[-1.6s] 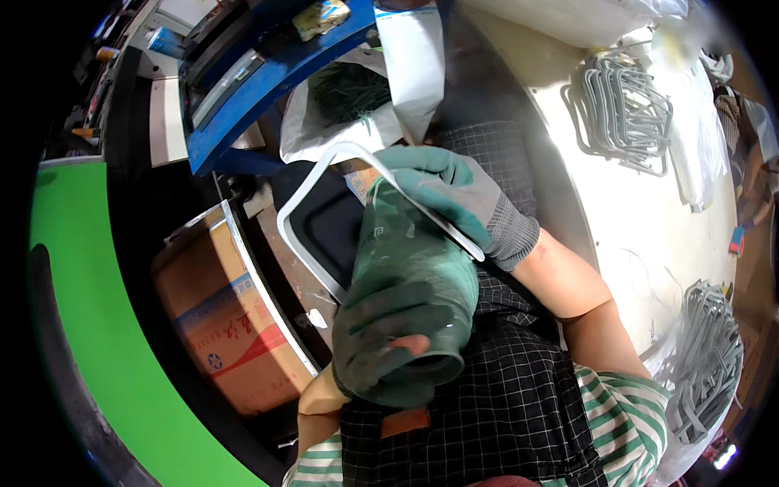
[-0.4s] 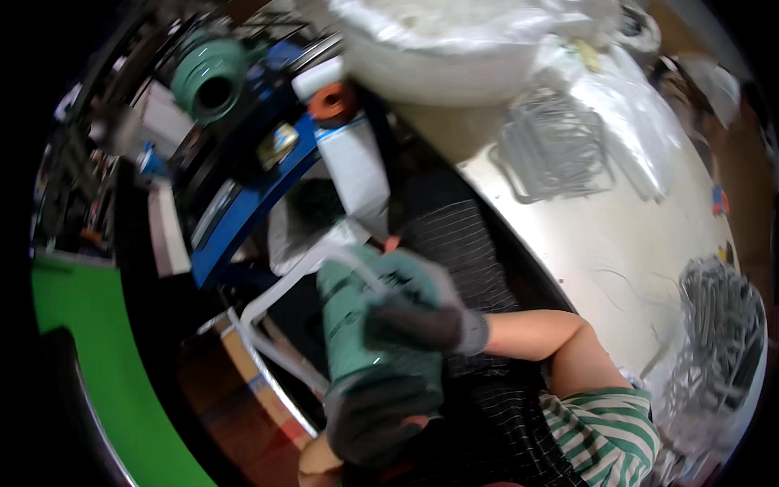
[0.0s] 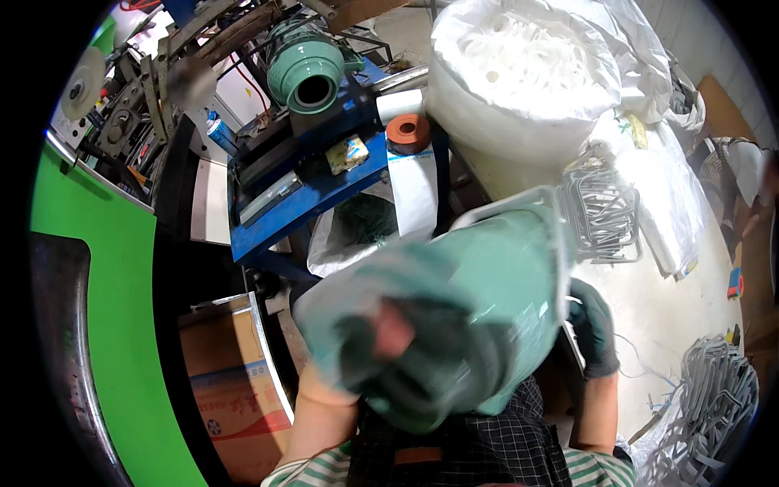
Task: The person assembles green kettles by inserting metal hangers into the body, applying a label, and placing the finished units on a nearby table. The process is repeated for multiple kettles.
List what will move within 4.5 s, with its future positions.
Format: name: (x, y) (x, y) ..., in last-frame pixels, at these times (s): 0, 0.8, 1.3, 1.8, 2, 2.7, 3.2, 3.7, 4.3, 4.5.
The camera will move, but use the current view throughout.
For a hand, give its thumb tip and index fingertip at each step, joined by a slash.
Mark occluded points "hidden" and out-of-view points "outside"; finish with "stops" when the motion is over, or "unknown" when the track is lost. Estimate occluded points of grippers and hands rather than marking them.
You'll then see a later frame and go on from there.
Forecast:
green plastic kettle body: (481, 304) (696, 246) (705, 299) stops
grey U-shaped hanger handle: (542, 197) (669, 208) hidden hidden hidden hidden hidden hidden hidden hidden
strip of blue and white labels: (413, 189) (413, 189) (413, 189) (409, 182) (417, 175) (433, 201) (443, 212) (431, 181) (418, 173) (422, 171)
piece of white backing paper: hidden hidden hidden hidden hidden hidden hidden hidden (417, 269) (436, 288)
left hand: (400, 302)/(409, 265) (385, 212)/(387, 205) (413, 215)/(396, 206) (422, 196)/(423, 203) (437, 200)/(436, 209) (441, 272)/(432, 281) (449, 304)/(443, 303) (440, 296)/(431, 296) (409, 256)/(414, 257) (435, 263)/(434, 256)
right hand: (590, 293)/(570, 284) (715, 313)/(715, 293) (535, 194)/(546, 167) (405, 154)/(422, 125) (414, 146)/(424, 131) (407, 150)/(419, 137) (405, 147)/(419, 123) (419, 267)/(416, 259) (419, 253)/(410, 243) (419, 255)/(412, 246)

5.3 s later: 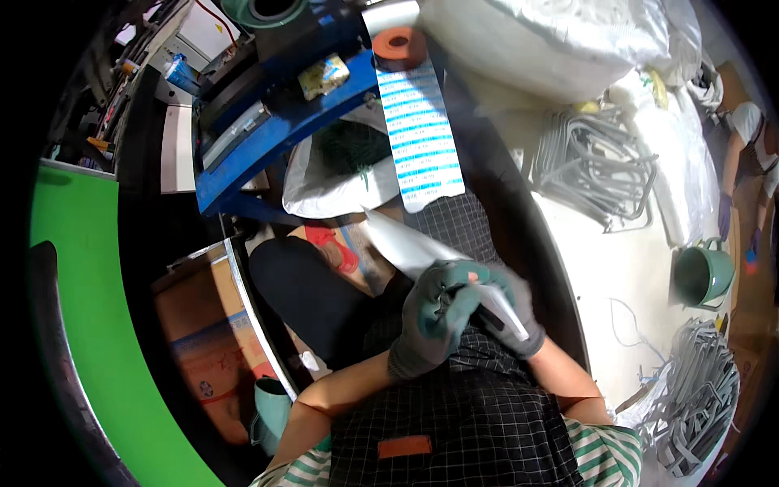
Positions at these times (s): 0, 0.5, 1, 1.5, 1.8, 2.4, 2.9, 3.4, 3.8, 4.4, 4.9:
green plastic kettle body: (270, 414) (270, 414) (270, 414) (267, 407) (267, 391) (270, 339) (346, 277) (365, 281) (374, 271) (377, 275) (382, 278)
green plastic sprue: hidden hidden hidden hidden hidden hidden (388, 382) (355, 286) (373, 317) (375, 324) (385, 352)
left hand: (469, 295)/(462, 269) (490, 321)/(492, 306) (360, 278)/(341, 268) (273, 320)/(263, 320) (329, 291)/(317, 281) (318, 268)/(306, 253) (335, 212)/(333, 180) (278, 285)/(291, 231) (377, 332)/(370, 298) (385, 322)/(370, 300) (390, 350)/(380, 326)
right hand: (476, 293)/(474, 275) (532, 270)/(537, 254) (537, 261)/(540, 246) (532, 297)/(537, 285) (534, 287)/(542, 271) (435, 273)/(433, 254) (408, 344)/(394, 229) (387, 290)/(368, 241) (359, 314)/(341, 260) (362, 311)/(354, 262) (361, 326)/(353, 283)

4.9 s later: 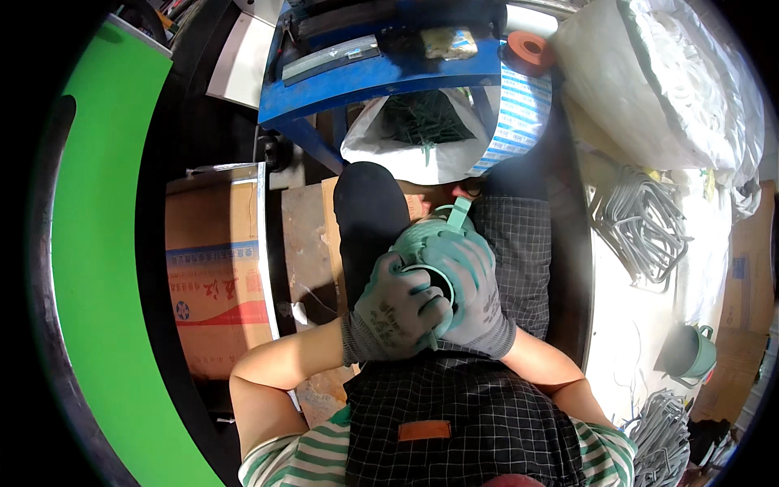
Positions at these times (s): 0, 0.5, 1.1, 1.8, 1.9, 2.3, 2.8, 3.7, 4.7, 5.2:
green plastic kettle body: (436, 256) (451, 163) (490, 262) (493, 247) (500, 252) (457, 231) (496, 215) (500, 265) (503, 251) (456, 221)
small barcode sticker: hidden hidden hidden hidden hidden hidden hidden hidden (512, 75) (394, 181)
white sealing ring: hidden hidden hidden hidden (510, 178) (449, 236) hidden hidden hidden hidden
left hand: (436, 330)/(438, 304) (454, 217)/(414, 144) (481, 282)/(467, 225) (492, 262)/(478, 210) (486, 273)/(480, 223) (450, 266)/(444, 241) (431, 231)/(442, 205) (517, 352)/(538, 310) (504, 81)/(498, 72) (375, 180)/(382, 184)
right hand: (421, 298)/(433, 253) (431, 224)/(445, 146) (692, 85)/(695, 96) (646, 102)/(652, 88) (515, 229)/(525, 205) (462, 280)/(465, 240) (446, 254)/(444, 239) (574, 345)/(566, 304) (558, 349)/(576, 279) (506, 336)/(549, 272)

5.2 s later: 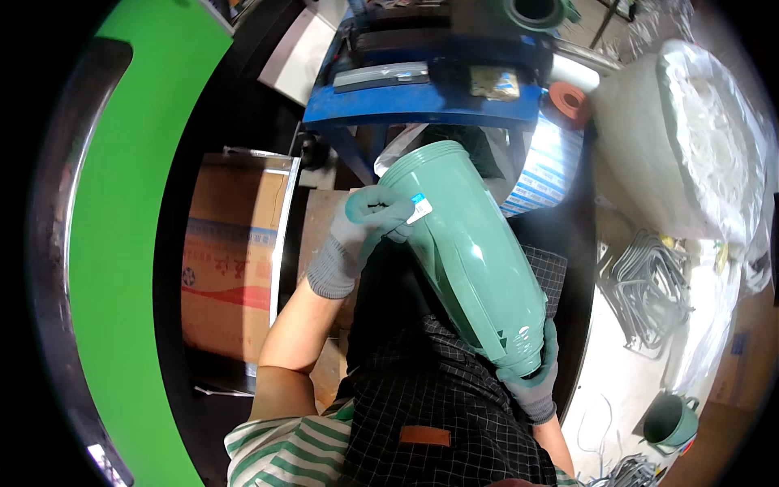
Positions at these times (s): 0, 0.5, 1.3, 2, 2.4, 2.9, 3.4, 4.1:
green plastic kettle body: (537, 12) (537, 12) (488, 91) (428, 290) (443, 308) (478, 324) (476, 323) (458, 336)
green plastic kettle body: (469, 256) (467, 258) (608, 251) outside outside stops
grey U-shaped hanger handle: hidden hidden hidden hidden hidden hidden (681, 285) (567, 243)
left hand: (401, 204)/(408, 208) (386, 216)/(375, 213) (437, 228)/(435, 219) (408, 318)/(397, 303) (411, 337)/(407, 330) (423, 361)/(432, 358) (433, 366)/(441, 361) (512, 246)/(526, 216)
right hand: (494, 372)/(547, 320) (494, 373)/(545, 320) (593, 363)/(617, 308) outside (541, 142)/(532, 137) (629, 291)/(639, 278) (688, 268)/(690, 271) (537, 330)/(595, 283)

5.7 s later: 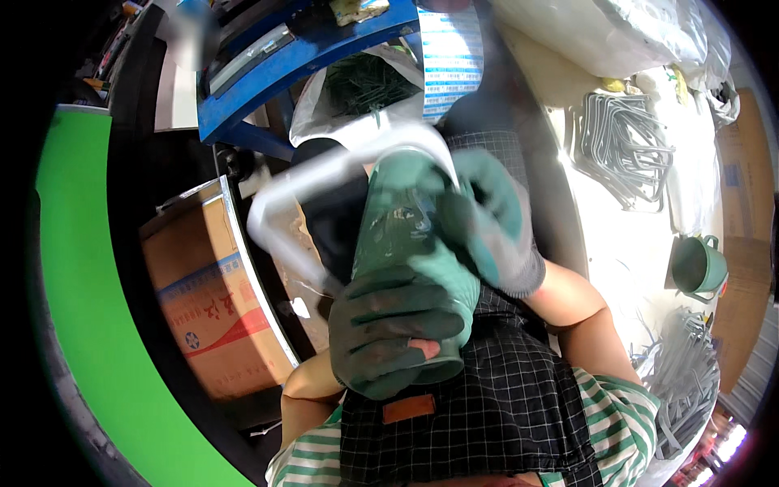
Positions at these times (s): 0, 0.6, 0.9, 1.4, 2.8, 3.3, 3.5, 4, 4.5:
green plastic kettle body: (414, 256) (597, 74) (720, 213) hidden (710, 245) stops
green plastic kettle body: hidden hidden hidden (188, 366) (268, 347) (242, 322) (241, 270) (385, 316) (425, 228)
grey U-shaped hanger handle: (341, 164) (634, 98) hidden hidden hidden hidden hidden hidden hidden
green plastic sprue: hidden hidden hidden hidden hidden hidden hidden (540, 323) (425, 230)
left hand: (433, 366)/(434, 337) (193, 273)/(212, 145) (333, 217)/(354, 155) (307, 193)/(293, 179) (242, 343)/(248, 349) (223, 349)/(226, 341) (222, 309)/(226, 301) (381, 142)/(396, 114) (425, 250)/(417, 188)
right hand: (439, 192)/(426, 166) (686, 238)/(695, 198) (717, 222)/(715, 210) (604, 190)/(611, 177) (478, 228)/(481, 206) (479, 225)/(483, 202) (461, 207)/(468, 173) (456, 290)/(503, 182) (415, 264)/(439, 192)

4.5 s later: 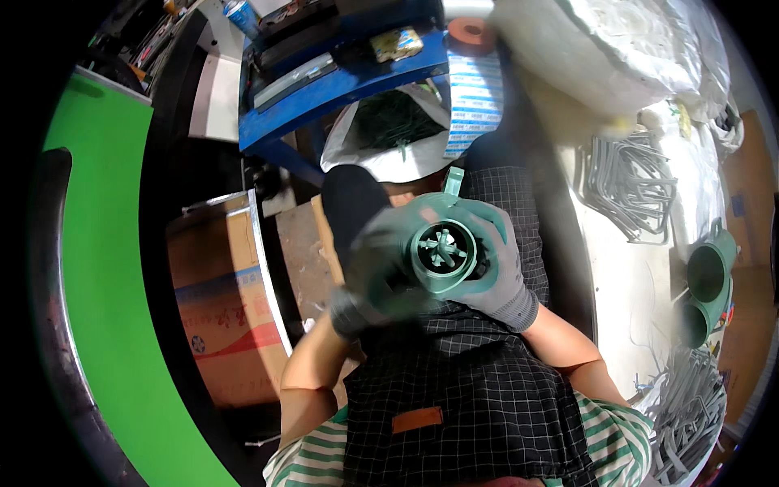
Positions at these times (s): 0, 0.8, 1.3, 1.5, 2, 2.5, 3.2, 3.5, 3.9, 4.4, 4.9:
green plastic kettle body: (443, 243) (413, 241) (406, 166) (435, 228) (475, 233) (453, 233) (430, 218) (424, 215) (433, 220) (474, 209) (483, 239)
green plastic sprue: (442, 248) (427, 288) hidden hidden hidden hidden hidden hidden hidden hidden hidden
white sealing ring: hidden hidden hidden hidden hidden (460, 239) (428, 233) (431, 229) (435, 225) (534, 221) hidden
left hand: (442, 265)/(437, 210) (420, 292)/(420, 261) (433, 225)/(374, 173) (460, 253)/(418, 196) (470, 248)/(453, 200) (448, 267)/(439, 236) (442, 245)/(424, 211) (413, 222)/(408, 189) (409, 211)/(406, 207) (471, 241)/(460, 202) (461, 141)/(448, 115)
right hand: (431, 282)/(455, 215) (407, 267)/(402, 223) (407, 223)/(405, 157) (495, 229)/(490, 184) (591, 4)/(604, 6) (450, 200)/(440, 185) (450, 263)/(439, 232) (437, 252)/(425, 224) (447, 255)/(449, 234) (529, 268)/(554, 199) (550, 317)/(557, 252)

